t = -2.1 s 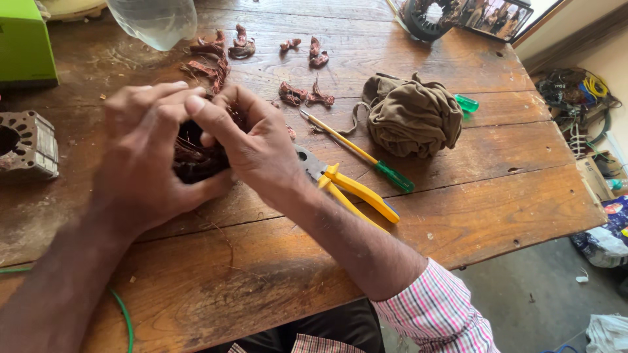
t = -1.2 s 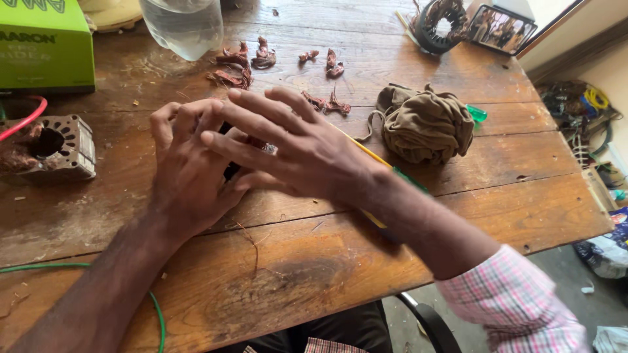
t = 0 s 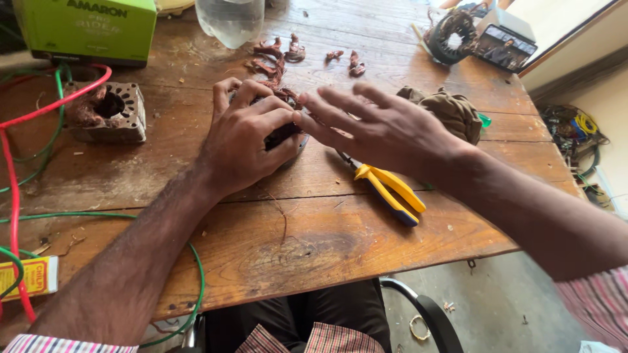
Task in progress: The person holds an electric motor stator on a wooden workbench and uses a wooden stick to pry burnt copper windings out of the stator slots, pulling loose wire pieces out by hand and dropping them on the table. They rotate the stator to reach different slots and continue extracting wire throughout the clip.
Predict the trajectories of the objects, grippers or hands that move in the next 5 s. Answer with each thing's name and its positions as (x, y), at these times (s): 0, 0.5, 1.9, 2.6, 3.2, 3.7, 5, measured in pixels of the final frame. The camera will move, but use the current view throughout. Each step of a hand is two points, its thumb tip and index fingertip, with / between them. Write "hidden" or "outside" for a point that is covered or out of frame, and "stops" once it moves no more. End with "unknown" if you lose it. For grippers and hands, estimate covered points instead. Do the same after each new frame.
black round motor stator with copper windings: (275, 127) (275, 128) (259, 131) (255, 126) (271, 126) (283, 141) (314, 110)
left hand: (300, 143)/(297, 121) (297, 142)/(295, 122) (230, 74)/(219, 121) (218, 70)/(209, 127) (236, 92)/(228, 96) (259, 122)/(245, 136) (321, 78)/(307, 83)
right hand: (339, 138)/(297, 111) (312, 118)/(308, 126) (281, 165)/(326, 90) (275, 162)/(329, 69) (301, 163)/(352, 72) (334, 134)/(342, 75) (343, 110)/(352, 81)

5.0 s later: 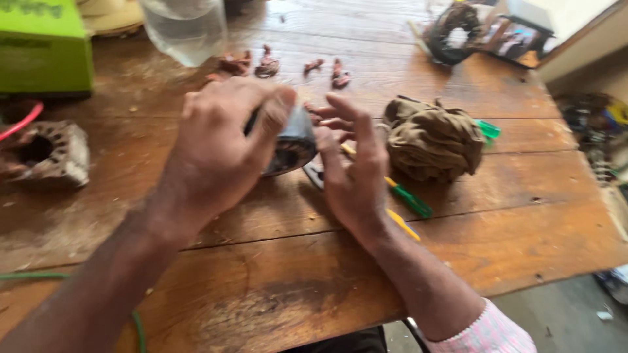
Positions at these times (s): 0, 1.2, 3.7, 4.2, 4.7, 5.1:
black round motor stator with copper windings: (283, 135) (282, 135) (289, 121) (299, 118) stops
left hand: (282, 102)/(278, 102) (285, 187)/(286, 120) (281, 153)/(289, 103) (284, 147)/(296, 102) (299, 152)/(301, 124) (253, 148)/(254, 154)
right hand: (322, 129)/(330, 96) (332, 157)/(346, 161) unknown

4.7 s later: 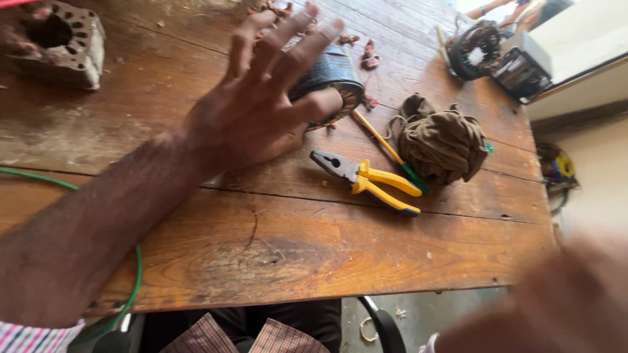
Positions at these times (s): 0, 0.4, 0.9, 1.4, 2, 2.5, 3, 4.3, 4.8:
black round motor stator with copper windings: (324, 86) (319, 89) (306, 92) (297, 96) (295, 94) (296, 93) (297, 93) (300, 90) (303, 90)
left hand: (315, 122)/(330, 93) (268, 106)/(267, 112) (265, 110)/(269, 107) (294, 111)/(290, 86) (289, 118)/(286, 97) (289, 117)/(281, 100) (292, 122)/(282, 105) (295, 105)/(288, 90) (289, 102)/(284, 88)
right hand: (551, 186)/(603, 163) (376, 80)/(380, 65) (359, 91)/(365, 68) (349, 87)/(360, 63) (347, 88)/(359, 62) (345, 87)/(357, 62) (345, 89)/(357, 62) (352, 85)/(359, 65) (351, 87)/(359, 66)

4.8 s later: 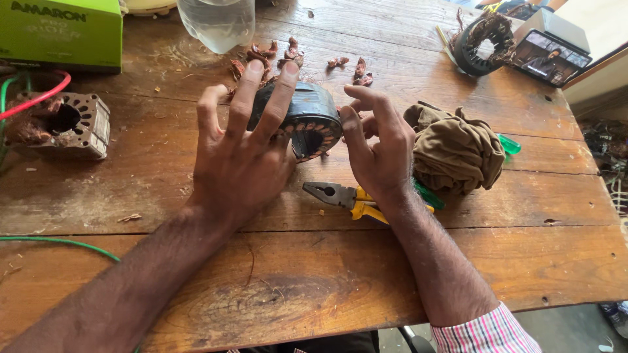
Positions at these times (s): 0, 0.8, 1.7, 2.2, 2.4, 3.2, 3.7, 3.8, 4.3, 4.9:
black round motor stator with copper windings: (299, 120) (292, 122) (305, 122) (307, 122) (307, 121) (304, 121) (313, 120) (314, 120) (312, 118) (306, 118)
screwdriver with yellow shaft and green handle: hidden hidden hidden (394, 164) (399, 165) (427, 168) (354, 184) (355, 185) (353, 180) (344, 175)
left hand: (288, 133)/(281, 121) (295, 138)/(286, 127) (290, 149)/(275, 146) (291, 174)/(299, 148) (296, 170)/(292, 138) (299, 175)/(292, 136) (300, 158)/(292, 145) (302, 161)/(294, 138) (298, 155)/(300, 137) (278, 146)/(296, 136)
right hand: (346, 109)/(350, 87) (340, 108)/(344, 86) (353, 107)/(357, 90) (359, 141)/(361, 135) (383, 113)/(384, 108) (392, 158)/(385, 168) (338, 174)/(345, 182) (335, 174)/(346, 184) (331, 162)/(332, 176) (313, 153)/(324, 167)

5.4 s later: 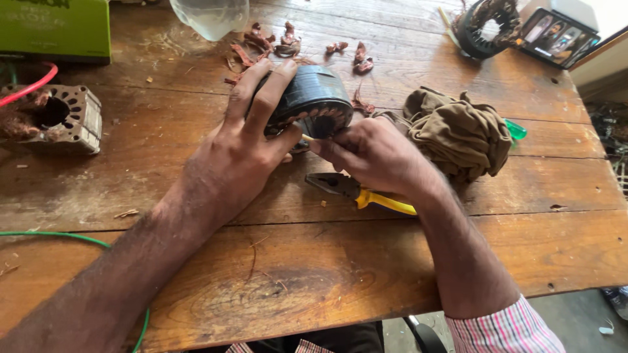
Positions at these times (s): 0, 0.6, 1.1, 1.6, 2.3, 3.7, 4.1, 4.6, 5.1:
screwdriver with yellow shaft and green handle: (348, 163) (355, 160) (366, 167) (355, 157) (360, 164) (362, 154) (364, 151) (370, 144) (368, 146)
left hand: (279, 138)/(296, 125) (283, 137)/(298, 125) (275, 143)/(297, 122) (262, 136)/(296, 125) (263, 137)/(291, 125) (296, 139)/(293, 114) (299, 141)/(285, 117) (298, 153)/(272, 131) (300, 143)/(301, 115)
right hand: (315, 149)/(326, 160) (321, 146)/(340, 164) (311, 153)/(331, 151) (315, 148)/(327, 150) (318, 157)/(342, 166) (319, 152)/(329, 145) (320, 148)/(338, 145) (333, 138)/(359, 145) (328, 141)/(354, 148)

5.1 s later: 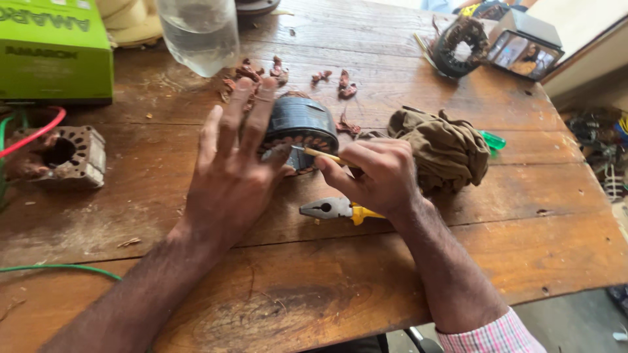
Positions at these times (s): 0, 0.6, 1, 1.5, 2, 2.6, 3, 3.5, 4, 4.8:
screwdriver with yellow shaft and green handle: (357, 165) (360, 180) (345, 215) (334, 210) (356, 207) (342, 205) (353, 214) (341, 220) (346, 212) (356, 213)
left hand: (293, 166)/(292, 140) (281, 151)/(280, 141) (245, 163)/(243, 154) (288, 182)/(284, 139) (291, 160)/(269, 147) (285, 148)/(276, 137) (299, 181)/(271, 143) (291, 183)/(275, 149) (293, 174)/(271, 150) (286, 182)/(282, 168)
right hand: (319, 162)/(345, 168) (326, 182)/(345, 186) (312, 198)/(307, 182) (309, 179)/(301, 167) (324, 184)/(317, 177) (318, 181)/(312, 166) (322, 188)/(316, 175) (309, 192)/(302, 183) (320, 183)/(317, 174) (325, 182)/(321, 176)

